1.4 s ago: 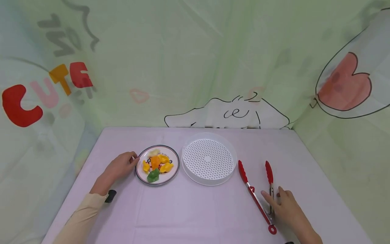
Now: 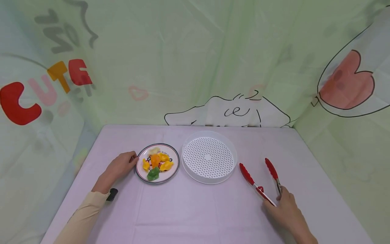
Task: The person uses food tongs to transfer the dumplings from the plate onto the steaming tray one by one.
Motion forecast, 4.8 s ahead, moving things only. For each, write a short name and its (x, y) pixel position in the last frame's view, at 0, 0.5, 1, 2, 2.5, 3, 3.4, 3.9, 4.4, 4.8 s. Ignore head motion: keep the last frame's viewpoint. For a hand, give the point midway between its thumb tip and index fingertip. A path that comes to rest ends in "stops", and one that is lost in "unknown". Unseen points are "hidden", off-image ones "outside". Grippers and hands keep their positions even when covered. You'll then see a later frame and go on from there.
red-tipped metal tongs: (259, 190) (261, 188) (263, 183) (224, 177) (204, 175) (194, 173) (187, 171) stops
right hand: (281, 195) (280, 191) (279, 189) (240, 173) (222, 171) (210, 169) (203, 167) (200, 169) stops

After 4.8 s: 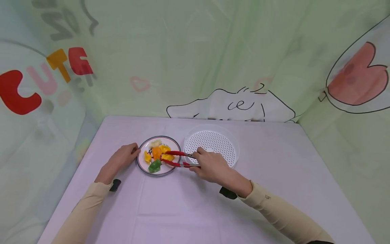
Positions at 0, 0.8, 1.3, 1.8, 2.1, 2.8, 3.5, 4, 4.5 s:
red-tipped metal tongs: (186, 165) (186, 164) (194, 163) (206, 164) (212, 161) (222, 160) (223, 160) (222, 161) (218, 161)
yellow dumpling: (168, 157) (166, 155) (172, 151) (182, 148) (190, 145) (203, 144) (206, 147) stops
right hand: (201, 165) (200, 164) (209, 162) (220, 164) (227, 163) (237, 161) (238, 162) (238, 163) (233, 161)

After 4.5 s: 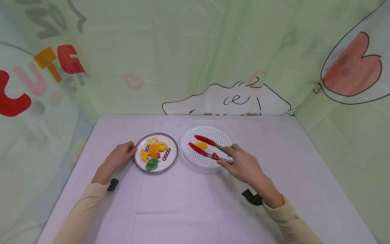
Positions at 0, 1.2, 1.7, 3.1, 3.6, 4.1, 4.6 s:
red-tipped metal tongs: (215, 157) (189, 160) (184, 158) (178, 153) (180, 153) (184, 154) (196, 154)
yellow dumpling: (162, 146) (162, 146) (162, 146) (162, 146) (163, 145) (164, 145) (175, 143)
right hand: (230, 157) (205, 158) (200, 155) (193, 153) (194, 153) (198, 154) (210, 154)

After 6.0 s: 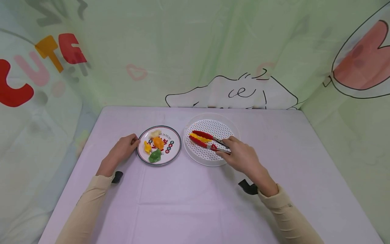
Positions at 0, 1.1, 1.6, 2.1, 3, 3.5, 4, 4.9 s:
red-tipped metal tongs: (213, 148) (212, 149) (208, 150) (196, 150) (183, 150) (177, 151) stops
right hand: (229, 149) (228, 149) (223, 149) (211, 150) (198, 149) (192, 150) stops

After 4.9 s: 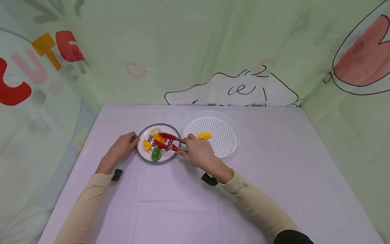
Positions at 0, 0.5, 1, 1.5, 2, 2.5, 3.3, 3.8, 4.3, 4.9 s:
red-tipped metal tongs: (174, 148) (179, 148) (188, 145) (196, 142) (211, 134) (216, 134) (220, 134) (220, 135) (217, 133) (206, 137)
orange dumpling: (159, 138) (162, 136) (168, 132) (175, 128) (191, 119) (197, 120) (205, 122) (207, 125) stops
right hand: (190, 149) (194, 150) (202, 146) (211, 143) (226, 137) (231, 136) (235, 138) (236, 137) (233, 135) (222, 137)

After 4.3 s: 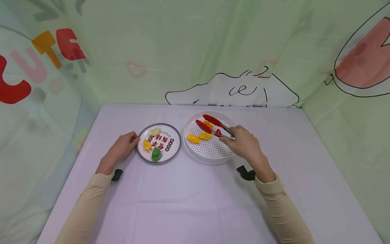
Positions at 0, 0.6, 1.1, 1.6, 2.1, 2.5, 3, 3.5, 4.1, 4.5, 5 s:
red-tipped metal tongs: (218, 134) (207, 137) (192, 145) (179, 155) (174, 160) (175, 159) (177, 157) (182, 152) (195, 143) (202, 140) (211, 137)
green dumpling: (157, 155) (157, 155) (157, 155) (157, 155) (157, 155) (155, 148) (156, 146) (160, 139) (172, 128) (180, 123) (190, 120)
right hand: (234, 135) (223, 137) (207, 146) (195, 154) (189, 158) (190, 159) (192, 157) (196, 153) (209, 144) (217, 141) (226, 139)

